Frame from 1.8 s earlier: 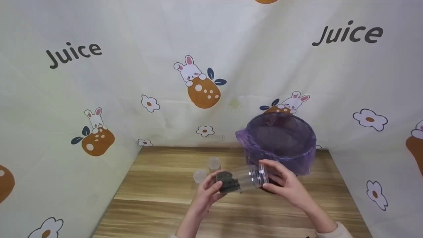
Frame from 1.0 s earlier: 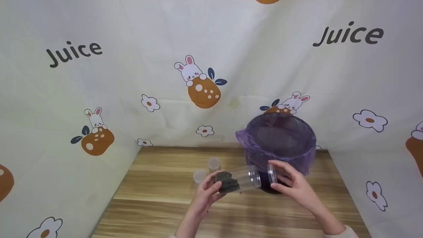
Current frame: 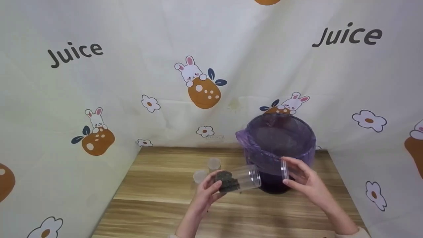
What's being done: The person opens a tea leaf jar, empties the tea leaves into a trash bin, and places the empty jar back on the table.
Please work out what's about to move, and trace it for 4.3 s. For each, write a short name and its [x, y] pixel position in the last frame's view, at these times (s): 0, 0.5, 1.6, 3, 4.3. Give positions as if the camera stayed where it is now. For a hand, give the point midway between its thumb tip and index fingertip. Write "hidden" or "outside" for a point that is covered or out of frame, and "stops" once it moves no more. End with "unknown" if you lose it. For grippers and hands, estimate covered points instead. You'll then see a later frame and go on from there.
clear plastic jar lid: [285, 170] [291, 167] [307, 164] [321, 168] [321, 189]
right hand: [281, 172] [288, 168] [305, 167] [318, 167] [316, 187]

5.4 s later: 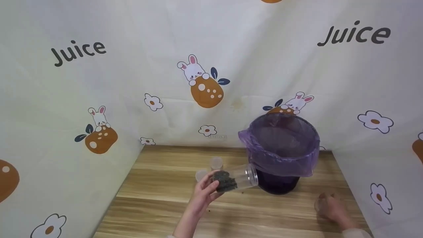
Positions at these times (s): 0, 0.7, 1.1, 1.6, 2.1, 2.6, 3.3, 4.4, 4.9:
clear plastic tea jar: [236, 178] [236, 177] [237, 177] [236, 177] [235, 177] [234, 178] [234, 178] [240, 159] [244, 140]
left hand: [217, 178] [218, 177] [218, 176] [216, 176] [216, 176] [215, 177] [215, 177] [222, 158] [224, 140]
right hand: [318, 205] [316, 207] [321, 192] [328, 174] [333, 148] [321, 135] [312, 139] stops

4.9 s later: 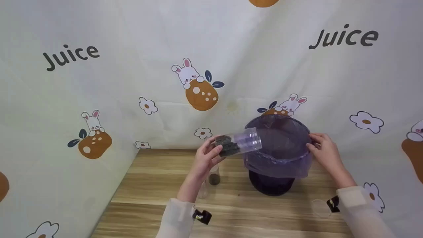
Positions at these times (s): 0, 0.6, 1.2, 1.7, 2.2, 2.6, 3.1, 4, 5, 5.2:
clear plastic tea jar: [239, 142] [247, 124] [254, 115] [256, 118] [256, 121] [255, 122] [256, 123] [256, 125] stops
left hand: [219, 143] [226, 124] [233, 115] [237, 116] [237, 118] [237, 119] [238, 119] [239, 120] [241, 123] [241, 123]

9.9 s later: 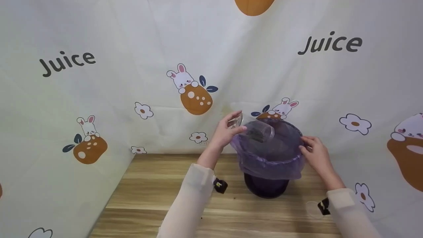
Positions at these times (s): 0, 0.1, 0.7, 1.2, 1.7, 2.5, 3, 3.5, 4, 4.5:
clear plastic tea jar: [254, 128] [254, 128] [254, 129] [254, 129] [256, 131] [254, 130] [248, 131] [243, 131] stops
left hand: [241, 121] [241, 121] [241, 121] [244, 122] [246, 125] [239, 124] [231, 128] [226, 130] [222, 130] [220, 132]
right hand: [299, 143] [299, 144] [299, 143] [299, 143] [299, 143] [299, 143] [298, 143] [302, 140] [308, 148] [310, 158]

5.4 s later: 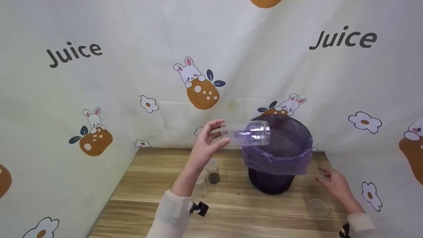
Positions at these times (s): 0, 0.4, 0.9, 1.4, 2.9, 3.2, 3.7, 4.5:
clear plastic tea jar: [245, 134] [243, 136] [241, 138] [240, 139] [238, 142] [237, 143] stops
clear plastic jar lid: [319, 207] [319, 207] [319, 207] [319, 207] [316, 200] [318, 187] [325, 171] [327, 160]
left hand: [224, 133] [222, 134] [221, 136] [219, 137] [218, 141] [217, 142] stops
right hand: [315, 175] [314, 182] [314, 188] [313, 194] [313, 198] [313, 186] [321, 169] [323, 156]

